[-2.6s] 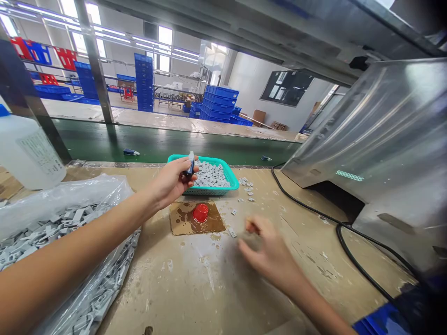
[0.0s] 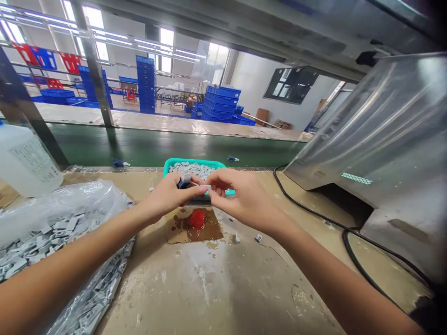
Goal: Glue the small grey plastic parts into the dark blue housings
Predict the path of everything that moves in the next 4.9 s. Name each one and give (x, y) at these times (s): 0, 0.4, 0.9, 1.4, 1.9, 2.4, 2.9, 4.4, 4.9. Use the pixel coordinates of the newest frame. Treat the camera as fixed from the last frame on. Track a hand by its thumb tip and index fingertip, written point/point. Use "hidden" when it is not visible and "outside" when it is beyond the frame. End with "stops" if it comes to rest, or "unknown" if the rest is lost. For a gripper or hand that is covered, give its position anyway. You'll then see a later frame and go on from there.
dark blue housing with pale tip: (184, 182) (173, 189) (180, 197) (176, 192) (169, 197) (150, 182) (136, 189) (151, 154) (36, 140)
small grey plastic part: (209, 188) (211, 191) (207, 195) (205, 193) (211, 203) (193, 234) (192, 237) hidden hidden
left hand: (207, 187)/(205, 190) (210, 185)/(206, 191) (211, 198)/(210, 194) (203, 188)/(203, 186) (204, 192)/(205, 193) (185, 182)/(187, 173) (191, 172)/(190, 162) (166, 151)/(170, 155) (136, 145)/(133, 142)
right hand: (214, 189)/(207, 191) (218, 194)/(211, 195) (215, 192)/(197, 188) (210, 190)/(204, 192) (217, 207)/(214, 209) (200, 234)/(195, 237) (198, 238)/(194, 243) (199, 171)/(191, 162) (206, 175)/(200, 178)

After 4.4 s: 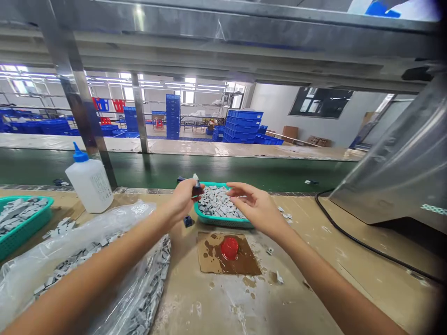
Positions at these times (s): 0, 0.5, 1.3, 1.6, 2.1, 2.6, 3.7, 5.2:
dark blue housing with pale tip: (197, 188) (128, 181) (128, 181) (128, 181) (128, 181) hidden hidden hidden
dark blue housing with pale tip: hidden hidden (214, 199) (215, 206) (218, 209) (214, 210) (237, 222) (230, 215)
small grey plastic part: hidden hidden hidden (237, 219) (240, 232) (239, 268) (263, 241) hidden
left hand: (198, 178)/(202, 182) (167, 170)/(165, 167) (238, 205)/(230, 207) (241, 215)/(234, 215) (237, 217)/(234, 216) (222, 207)/(230, 206) (238, 219)/(242, 213) (233, 207)/(233, 213)
right hand: (231, 199)/(222, 190) (235, 202)/(229, 204) (236, 204)/(226, 202) (243, 219)/(235, 219) (251, 238)/(245, 242) (251, 270)/(246, 278) (271, 244)/(269, 248) (236, 220)/(229, 213)

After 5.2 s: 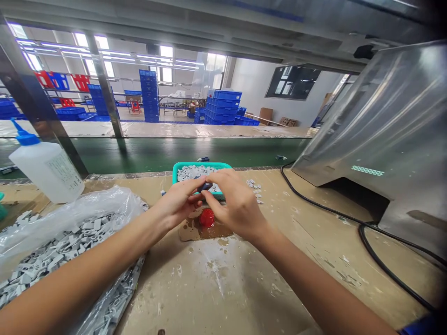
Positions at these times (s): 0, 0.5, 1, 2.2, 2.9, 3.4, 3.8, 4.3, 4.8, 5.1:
dark blue housing with pale tip: (205, 187) (149, 142) (141, 165) (141, 165) (141, 165) hidden hidden hidden hidden hidden
dark blue housing with pale tip: (203, 159) (203, 159) (203, 159) (200, 195) (189, 185) (198, 187) (200, 190) (208, 203) (204, 191) (188, 169)
small grey plastic part: hidden hidden hidden (223, 203) (205, 234) (205, 235) (210, 235) (220, 199) hidden hidden
left hand: (207, 180)/(207, 185) (152, 140)/(157, 142) (186, 151)/(184, 149) (224, 201)/(215, 211) (190, 196)/(197, 187) (202, 189)/(201, 182) (202, 196)/(206, 183) (216, 212)/(218, 204) (218, 196)/(214, 191) (190, 162)/(193, 165)
right hand: (209, 190)/(202, 184) (216, 183)/(207, 181) (223, 178)/(215, 176) (230, 203)/(221, 206) (215, 235)/(210, 242) (212, 236)/(215, 248) (219, 234)/(220, 246) (231, 202)/(229, 208) (223, 200)/(212, 196) (205, 180)/(193, 172)

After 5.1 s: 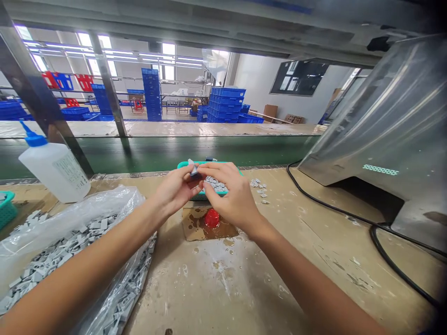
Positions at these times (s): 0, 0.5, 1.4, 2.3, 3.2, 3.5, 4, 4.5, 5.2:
dark blue housing with pale tip: (193, 170) (167, 166) (128, 160) (128, 160) hidden hidden hidden hidden hidden
dark blue housing with pale tip: hidden hidden (178, 155) (198, 196) (193, 195) (197, 189) (204, 188) (218, 205) (207, 187)
small grey plastic part: hidden hidden hidden (217, 189) (232, 234) (233, 232) (235, 235) (231, 200) hidden
left hand: (195, 163)/(198, 166) (160, 156)/(159, 150) (183, 154)/(186, 156) (219, 187)/(207, 190) (203, 190)/(198, 185) (200, 192)/(199, 180) (210, 187)/(208, 178) (224, 211)/(224, 200) (217, 186)/(213, 179)
right hand: (211, 181)/(198, 173) (230, 187)/(218, 189) (230, 182)/(218, 183) (225, 190)/(219, 194) (242, 235)/(237, 241) (241, 234)/(238, 241) (245, 237)/(241, 246) (240, 203)/(234, 201) (222, 197)/(212, 186)

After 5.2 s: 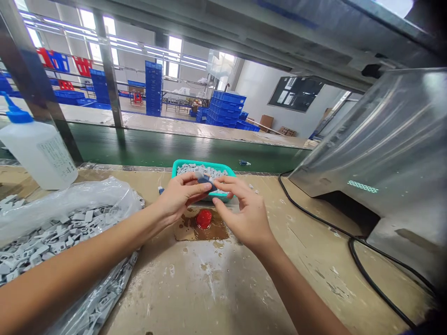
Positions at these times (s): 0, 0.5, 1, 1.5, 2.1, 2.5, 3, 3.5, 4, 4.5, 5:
dark blue housing with pale tip: (206, 183) (196, 175) hidden hidden (94, 164) (94, 164) (94, 164) (94, 164) hidden hidden hidden
dark blue housing with pale tip: (161, 191) (161, 191) (161, 191) (161, 191) (211, 178) (208, 189) (202, 192) (208, 198) (216, 174) (208, 181) (210, 188)
small grey plastic part: hidden hidden hidden hidden (225, 196) (225, 203) (226, 222) (223, 223) (224, 227) (225, 224) (228, 217)
left hand: (214, 184)/(210, 177) (197, 168)/(205, 167) unknown
right hand: (218, 196)/(209, 184) (210, 192)/(203, 173) (221, 186)/(209, 185) (221, 172)/(219, 170) (226, 198)/(225, 193) (234, 203)/(225, 207) (231, 218)/(227, 221) (230, 224)/(225, 227) (232, 225)/(226, 229) (232, 225)/(228, 230) (235, 219)/(230, 221)

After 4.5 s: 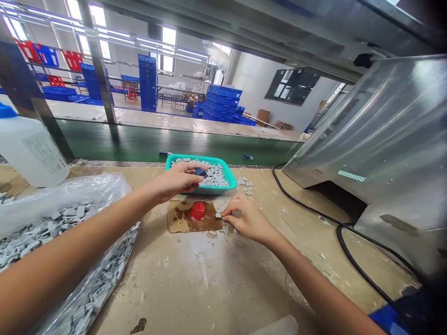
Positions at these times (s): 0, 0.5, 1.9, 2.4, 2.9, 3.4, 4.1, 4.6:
dark blue housing with pale tip: (200, 173) (201, 179) (197, 180) (189, 155) (150, 153) (125, 152) stops
dark blue housing with pale tip: (165, 154) (165, 154) (165, 154) (165, 154) (165, 154) (123, 129) (196, 182) (186, 175)
small grey plastic part: hidden hidden hidden hidden hidden hidden (214, 194) (194, 225)
left hand: (205, 179)/(211, 170) (208, 171)/(213, 170) (215, 182)/(212, 194) (196, 146)/(198, 154) (139, 148)/(134, 144) (138, 135)/(136, 142) (218, 190)/(210, 196) (189, 187)/(197, 172)
right hand: (225, 216)/(221, 221) (228, 210)/(223, 212) (219, 183)/(211, 186) (212, 160)/(210, 133) (216, 176)/(207, 178) (216, 170)/(217, 169) (223, 194)/(215, 198) (202, 225)/(195, 230)

